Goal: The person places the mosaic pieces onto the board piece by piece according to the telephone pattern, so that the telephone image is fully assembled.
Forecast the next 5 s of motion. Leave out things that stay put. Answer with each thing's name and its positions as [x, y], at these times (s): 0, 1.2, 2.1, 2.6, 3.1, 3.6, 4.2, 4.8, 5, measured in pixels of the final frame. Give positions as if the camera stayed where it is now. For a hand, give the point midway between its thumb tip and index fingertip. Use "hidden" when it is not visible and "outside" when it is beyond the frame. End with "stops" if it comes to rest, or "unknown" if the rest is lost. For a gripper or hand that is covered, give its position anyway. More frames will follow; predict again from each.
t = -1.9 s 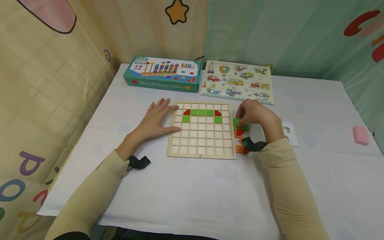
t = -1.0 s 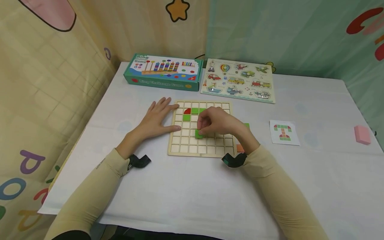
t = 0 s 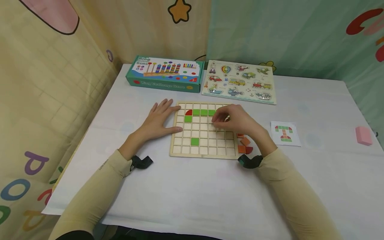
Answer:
green square tile: hidden [245, 126] [244, 116] [215, 135] [212, 141] stops
red quarter-circle tile: [242, 132] [242, 132] [242, 132] hidden hidden hidden [241, 128] [236, 122] [226, 126]
right hand: [212, 124] [248, 127] [244, 115] [215, 132] [212, 141] [229, 126] [240, 128] [234, 124] [224, 126]

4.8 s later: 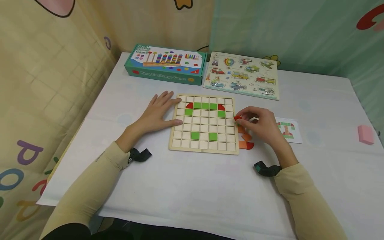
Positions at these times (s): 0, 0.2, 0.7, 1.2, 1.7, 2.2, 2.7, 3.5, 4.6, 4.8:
red quarter-circle tile: [238, 118] [228, 122] [220, 125] [213, 128] stops
green square tile: hidden hidden hidden hidden hidden [241, 123] [238, 119] [206, 135] stops
right hand: [236, 120] [226, 121] [221, 124] [216, 127] [226, 121] [241, 124] [239, 116] [205, 137] [212, 132] [210, 132]

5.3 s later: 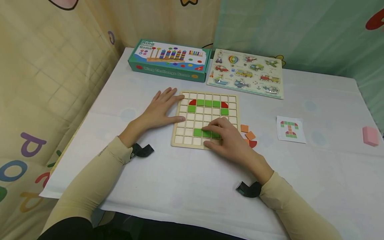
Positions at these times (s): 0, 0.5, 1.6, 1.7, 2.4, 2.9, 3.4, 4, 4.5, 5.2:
orange square tile: [244, 128] hidden [237, 123] [231, 123] [207, 126] stops
orange square tile: [250, 135] [250, 135] [250, 135] [250, 135] [250, 135] hidden hidden [250, 135] [248, 135] [228, 122]
right hand: [202, 137] [220, 124] [238, 122] [231, 120] [205, 123] [212, 124] [243, 127] [247, 135] [244, 135] [225, 120]

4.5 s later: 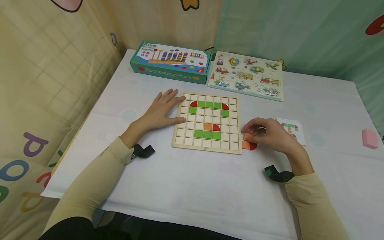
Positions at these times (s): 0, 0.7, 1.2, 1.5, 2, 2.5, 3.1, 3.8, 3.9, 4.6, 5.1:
orange square tile: [248, 137] [228, 123] [209, 117] stops
orange square tile: [245, 145] [245, 145] [245, 145] [245, 145] [245, 145] [245, 145] [245, 145] [245, 145] [245, 146] [244, 133] [217, 110]
right hand: [244, 136] [225, 121] [207, 115] [205, 117] [218, 106] [211, 109] [218, 108] [244, 141] [245, 145] [245, 132] [218, 108]

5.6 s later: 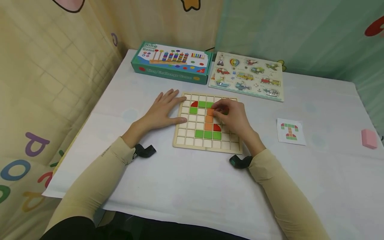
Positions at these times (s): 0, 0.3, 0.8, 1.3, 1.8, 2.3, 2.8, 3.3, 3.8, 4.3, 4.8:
red quarter-circle tile: [253, 146] [253, 146] [253, 146] [253, 146] [253, 146] [249, 149] [228, 134] [198, 124] [198, 128] stops
right hand: [212, 110] [211, 112] [211, 116] [216, 129] [248, 146] [246, 151] [225, 131] [198, 122] [196, 127] [228, 114] [259, 114]

